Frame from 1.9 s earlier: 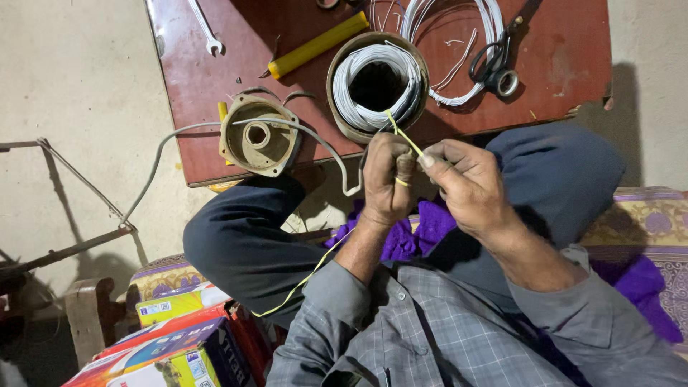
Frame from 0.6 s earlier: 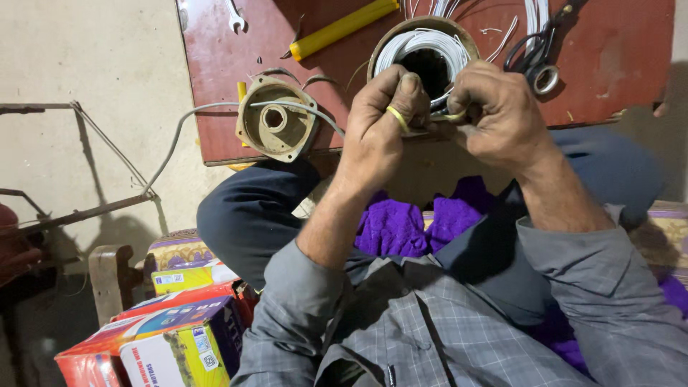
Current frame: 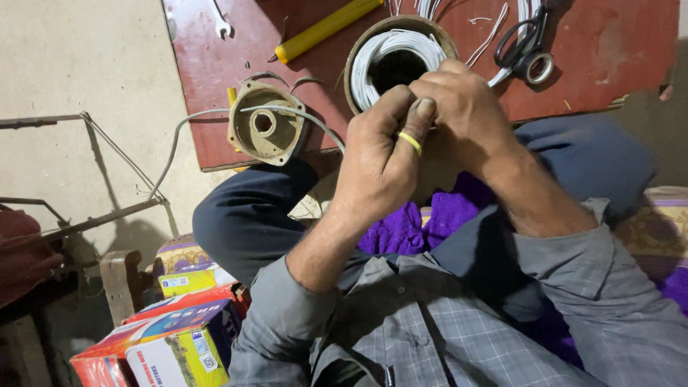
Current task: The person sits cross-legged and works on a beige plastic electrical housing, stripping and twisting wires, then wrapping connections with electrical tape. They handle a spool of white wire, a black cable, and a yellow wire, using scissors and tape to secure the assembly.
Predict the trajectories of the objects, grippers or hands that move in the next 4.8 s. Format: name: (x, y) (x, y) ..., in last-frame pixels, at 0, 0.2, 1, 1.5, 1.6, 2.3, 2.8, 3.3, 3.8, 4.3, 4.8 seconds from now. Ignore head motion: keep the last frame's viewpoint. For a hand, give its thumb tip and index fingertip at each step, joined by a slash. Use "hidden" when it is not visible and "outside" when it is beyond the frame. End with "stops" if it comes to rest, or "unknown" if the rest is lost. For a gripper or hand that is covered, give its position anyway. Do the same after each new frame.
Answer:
yellow tying cord: (410, 141) (406, 159) (395, 146) (396, 139) (394, 132) (386, 129) (393, 132) (384, 145) (404, 162) (402, 154) (402, 165)
cylindrical motor housing with white wire coil: (400, 67) (400, 68) (400, 77) (397, 80) (397, 79) (389, 80) (387, 88) (397, 80) stops
left hand: (429, 105)/(420, 125) (415, 124)/(415, 136) (381, 163)/(385, 167) (384, 166)/(384, 169) (379, 164)/(381, 169) (355, 153)/(381, 170) (363, 170)/(385, 187) (384, 189)/(387, 194) (402, 255)/(410, 242) (396, 191)/(396, 173) (397, 197)/(401, 190)
right hand: (408, 117)/(424, 106) (408, 122)/(427, 110) (401, 189)/(405, 178) (418, 184)/(415, 160) (423, 161)/(424, 141) (385, 29)/(393, 32) (391, 29)/(388, 31) (399, 52)/(425, 49) (411, 191)/(401, 196) (400, 210)/(400, 200) (418, 202)/(416, 168)

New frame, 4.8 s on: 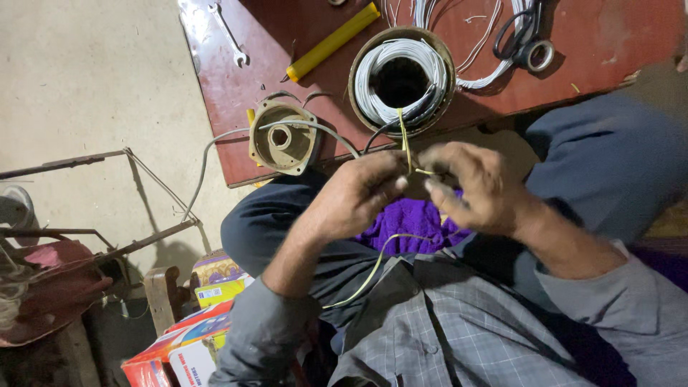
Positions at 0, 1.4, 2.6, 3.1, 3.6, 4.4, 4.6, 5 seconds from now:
yellow tying cord: (409, 156) (438, 140) (395, 149) (399, 152) (397, 131) stops
left hand: (407, 186)/(410, 180) (336, 85)/(340, 71) (469, 17)/(449, 41) (407, 77)/(397, 81) (412, 169)/(385, 143) (370, 140)/(348, 127) (386, 170)/(361, 157) (404, 179)/(397, 169)
right hand: (427, 189)/(422, 157) (458, 154)/(466, 155) (354, 203)/(356, 193) (383, 239)/(391, 225) (416, 126)/(404, 96) (407, 132)/(405, 100) (429, 124)/(431, 96) (424, 159)/(432, 153)

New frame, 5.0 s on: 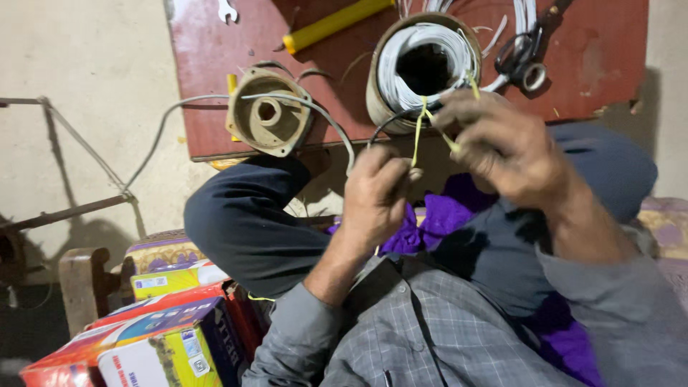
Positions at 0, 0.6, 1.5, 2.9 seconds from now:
yellow tying cord: (421, 124) (423, 113) (424, 110) (438, 138)
left hand: (417, 174)/(411, 163) (389, 136)/(409, 168) (433, 156)/(408, 161) (421, 172)/(446, 154)
right hand: (458, 154)/(462, 150) (494, 71)/(485, 90) (485, 65)/(477, 86) (458, 168)/(445, 121)

